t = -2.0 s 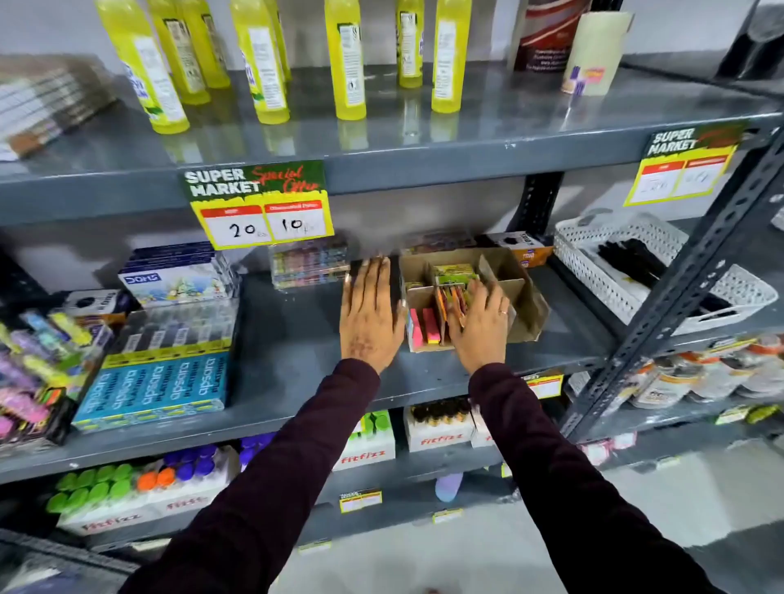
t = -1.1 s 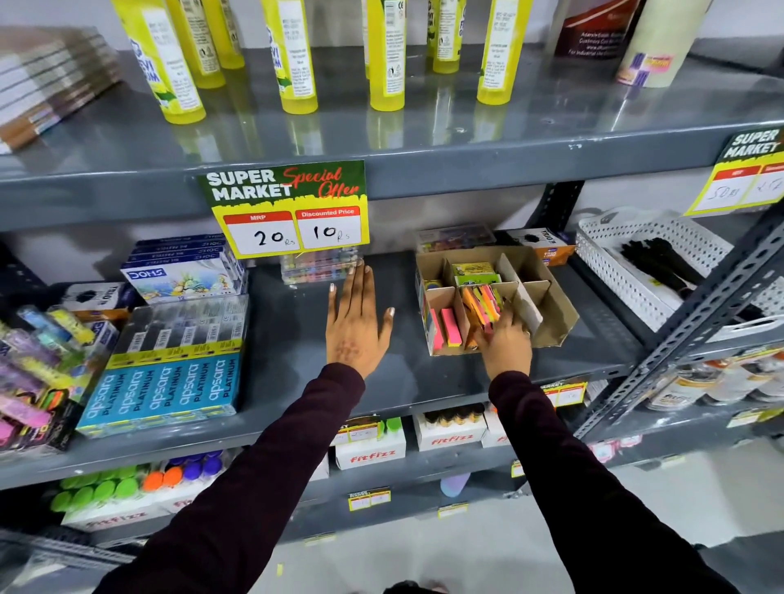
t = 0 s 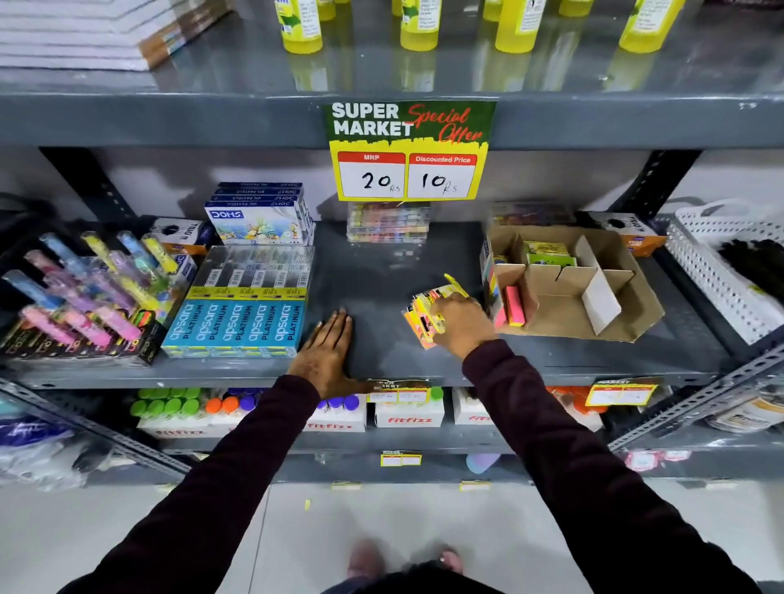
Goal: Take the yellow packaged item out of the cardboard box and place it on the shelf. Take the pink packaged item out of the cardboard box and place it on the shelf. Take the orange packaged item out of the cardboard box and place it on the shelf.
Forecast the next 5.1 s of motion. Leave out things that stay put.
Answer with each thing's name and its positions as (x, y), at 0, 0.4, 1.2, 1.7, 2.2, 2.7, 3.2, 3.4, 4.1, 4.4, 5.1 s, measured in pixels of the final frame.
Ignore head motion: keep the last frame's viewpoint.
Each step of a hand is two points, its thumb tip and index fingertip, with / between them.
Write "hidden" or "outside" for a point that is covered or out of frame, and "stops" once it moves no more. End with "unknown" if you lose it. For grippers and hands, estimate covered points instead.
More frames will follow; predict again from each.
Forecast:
bunch of colorful sticky note packs: (431, 314) (432, 318) (451, 311) (425, 320) (430, 322) (434, 321) (434, 321) (424, 322) (439, 319) (423, 314) (415, 320)
yellow sticky note pack: hidden (446, 296) (361, 283) stops
pink sticky note pack: hidden hidden hidden hidden hidden (425, 242) (424, 274) stops
right hand: (436, 332)/(436, 308) (445, 315)/(468, 299) (380, 303)/(354, 285) (433, 310)/(454, 291) (436, 317)/(468, 286) (443, 252)/(435, 246) (441, 284)/(445, 279) (425, 327)/(453, 303) (364, 355)/(363, 334) (416, 319)/(436, 298) (430, 303)/(423, 289)

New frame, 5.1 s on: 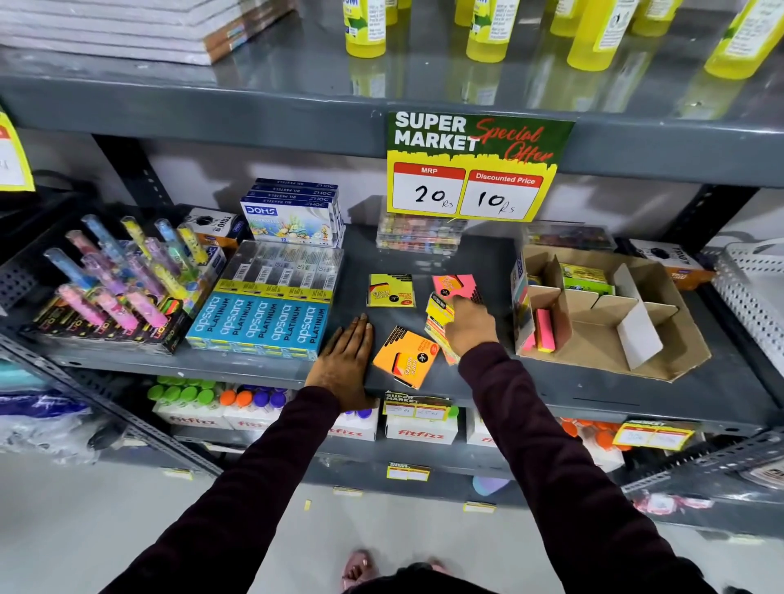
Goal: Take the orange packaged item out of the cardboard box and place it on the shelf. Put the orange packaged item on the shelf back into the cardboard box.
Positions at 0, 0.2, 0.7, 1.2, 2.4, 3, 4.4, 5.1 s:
bunch of colorful sticky note packs: (441, 336) (478, 330) (478, 330) (452, 339) (449, 341) (453, 339) hidden hidden
orange sticky note pack: (405, 356) (405, 356) (405, 356) (405, 356) (405, 356) (405, 356) (470, 318) (584, 340)
right hand: (458, 320)/(451, 304) (432, 295)/(411, 274) (403, 307)/(380, 284) (454, 343)/(484, 322) (469, 306)/(448, 290) (465, 346)/(482, 328) (465, 336)/(508, 316) (570, 326)/(602, 339)

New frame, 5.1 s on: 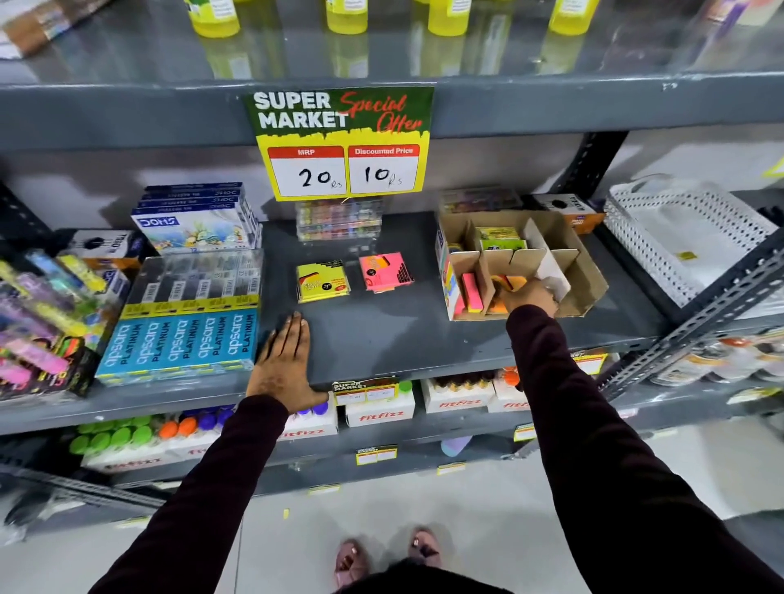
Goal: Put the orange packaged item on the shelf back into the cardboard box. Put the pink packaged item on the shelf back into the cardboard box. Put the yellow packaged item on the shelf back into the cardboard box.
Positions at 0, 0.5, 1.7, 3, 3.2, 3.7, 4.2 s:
yellow sticky note pack: (322, 280) (322, 280) (322, 280) (322, 280) (320, 281) (342, 282) (510, 255)
pink sticky note pack: (385, 272) (385, 272) (444, 243) (504, 293) stops
right hand: (493, 284)/(523, 290) (426, 243)/(445, 260) (434, 265)/(470, 257) (336, 307)/(345, 256) (337, 303)/(328, 248) (351, 309)/(367, 268) (495, 271)/(532, 277)

